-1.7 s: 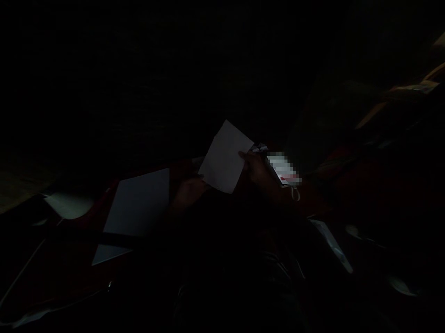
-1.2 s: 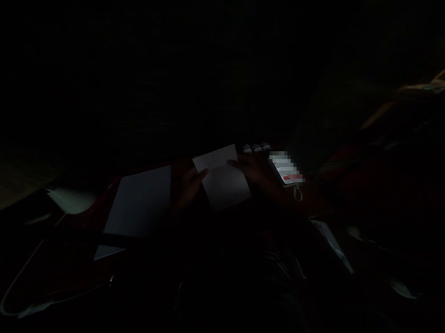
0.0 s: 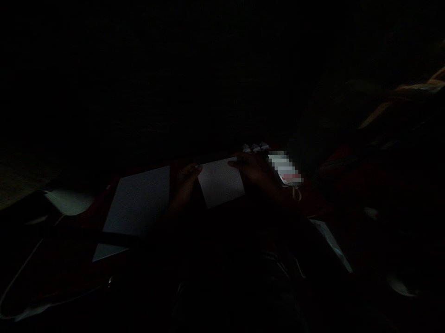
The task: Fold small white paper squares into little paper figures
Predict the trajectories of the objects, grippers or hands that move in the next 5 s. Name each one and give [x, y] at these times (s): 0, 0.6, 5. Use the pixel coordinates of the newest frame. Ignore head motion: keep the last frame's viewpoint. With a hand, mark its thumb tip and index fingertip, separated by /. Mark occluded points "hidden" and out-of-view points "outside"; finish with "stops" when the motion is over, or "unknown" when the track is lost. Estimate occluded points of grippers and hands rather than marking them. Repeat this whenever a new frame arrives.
left hand: [203, 166]/[200, 167] [219, 182]/[216, 169] [214, 181]/[206, 171]
right hand: [225, 162]/[229, 162] [224, 173]/[226, 171] [236, 171]/[237, 173]

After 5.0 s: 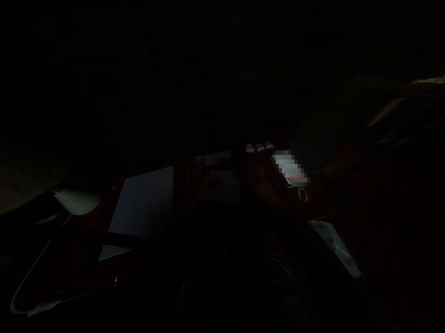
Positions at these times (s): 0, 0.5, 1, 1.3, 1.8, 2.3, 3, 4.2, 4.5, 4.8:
small white paper sheet: [224, 186] [223, 186] [221, 185] [215, 182] [218, 179] [226, 181] [221, 186] [220, 175] stops
left hand: [217, 181]/[209, 171] [216, 181]/[208, 171] [213, 183]/[206, 169] [206, 168]/[202, 162] [204, 168]/[195, 156] [214, 177]/[210, 166] [203, 163]/[199, 164] [210, 169]/[202, 159] [209, 168]/[201, 158] [207, 166]/[202, 164]

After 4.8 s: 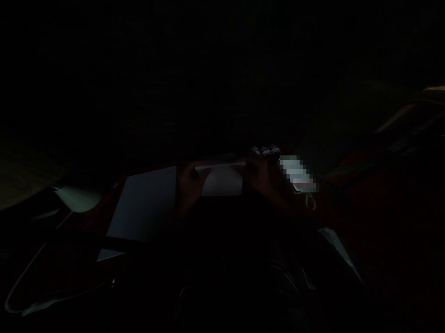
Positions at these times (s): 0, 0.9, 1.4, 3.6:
small white paper sheet: [222, 179] [224, 187] [220, 177] [231, 193]
left hand: [211, 167]/[206, 165] [206, 167]/[200, 173] [208, 167]/[206, 170] [231, 189]/[229, 179]
right hand: [231, 166]/[232, 166] [233, 164]/[237, 166] [234, 165]/[236, 168] [226, 176]/[228, 171]

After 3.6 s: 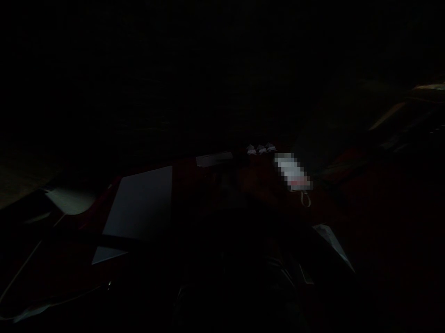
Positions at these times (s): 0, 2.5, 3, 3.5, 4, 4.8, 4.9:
small white paper sheet: [228, 191] [224, 190] [225, 191] [226, 190] [224, 176] [223, 172] [223, 171]
left hand: [228, 188]/[226, 178] [216, 191]/[207, 179] [216, 184]/[207, 179] [209, 178]/[208, 176] [202, 166]/[198, 169] unknown

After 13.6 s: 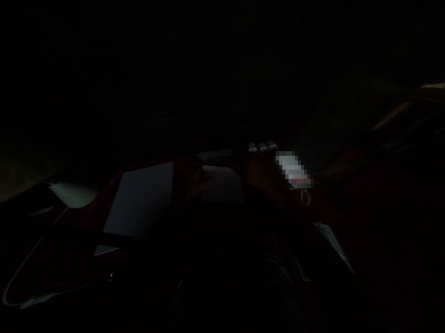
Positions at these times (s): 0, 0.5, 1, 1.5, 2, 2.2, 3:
small white paper sheet: [222, 184] [218, 180] [225, 176] [221, 174] [223, 178] [223, 182] [219, 182]
left hand: [211, 175]/[206, 175] [204, 165]/[201, 169] [202, 165]/[199, 164] [205, 165]/[203, 160] [207, 165]/[204, 161] [207, 166]/[207, 163] [207, 165]/[205, 165]
right hand: [232, 169]/[233, 171] [235, 152]/[234, 156] [238, 156]/[242, 158] [229, 161]/[231, 158] [232, 163]/[231, 161] [231, 164]/[230, 162] [228, 165]/[230, 165]

